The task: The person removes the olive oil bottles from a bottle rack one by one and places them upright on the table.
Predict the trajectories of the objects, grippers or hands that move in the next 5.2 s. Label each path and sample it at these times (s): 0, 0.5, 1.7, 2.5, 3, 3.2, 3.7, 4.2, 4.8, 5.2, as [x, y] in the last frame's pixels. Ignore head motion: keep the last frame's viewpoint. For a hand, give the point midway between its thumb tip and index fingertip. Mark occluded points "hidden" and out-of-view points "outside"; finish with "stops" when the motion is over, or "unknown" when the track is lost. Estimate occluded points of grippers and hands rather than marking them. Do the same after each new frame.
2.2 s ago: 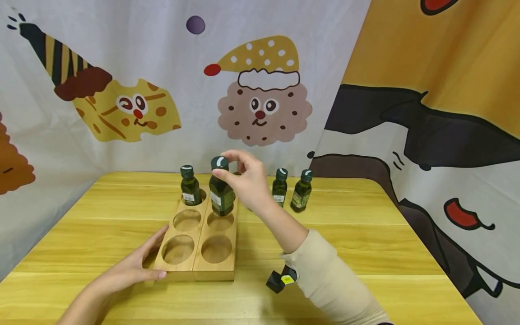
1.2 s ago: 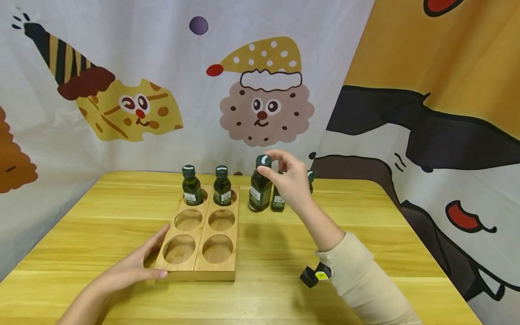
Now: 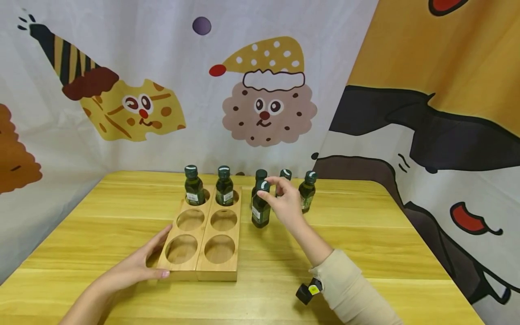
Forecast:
small green olive oil bottle: [224, 189] [224, 189] [224, 189] [224, 189] [224, 189] [224, 189] [222, 189] [222, 186] [222, 180] [224, 174]
right hand: [262, 187] [261, 190] [254, 171] [218, 161] [222, 166] [223, 168] [222, 169] [222, 167] [220, 158] [221, 150]

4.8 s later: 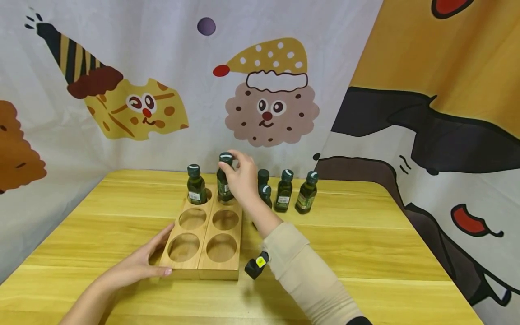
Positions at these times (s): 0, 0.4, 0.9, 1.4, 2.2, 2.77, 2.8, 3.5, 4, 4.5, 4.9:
small green olive oil bottle: [225, 180] [228, 174] [231, 166] [247, 162] [290, 162] [297, 171] [297, 172] [291, 194] [288, 206] [287, 210] [286, 211]
right hand: [223, 157] [225, 150] [230, 139] [248, 133] [295, 133] [303, 145] [303, 146] [295, 173] [293, 186] [291, 191] [291, 191]

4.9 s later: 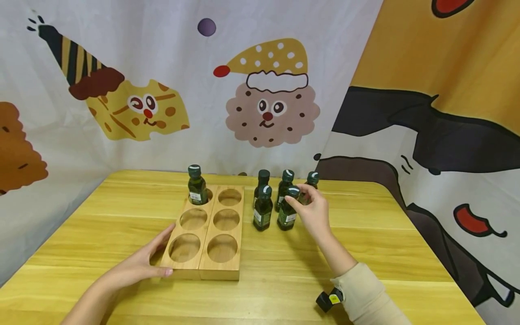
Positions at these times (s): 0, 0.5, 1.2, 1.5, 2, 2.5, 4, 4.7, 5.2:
small green olive oil bottle: [197, 187] [197, 187] [197, 187] [197, 187] [197, 187] [195, 188] [212, 167] [274, 158] [316, 159]
right hand: [292, 191] [280, 172] [211, 163] [199, 165] [195, 166] [193, 168] [209, 139] [280, 129] [327, 132]

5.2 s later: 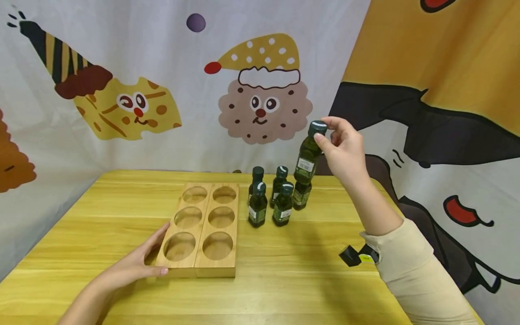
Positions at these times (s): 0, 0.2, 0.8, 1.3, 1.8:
small green olive oil bottle: [309, 155] [317, 161] [314, 187] [308, 201] [307, 206]
right hand: [319, 128] [328, 136] [326, 165] [317, 182] [316, 189]

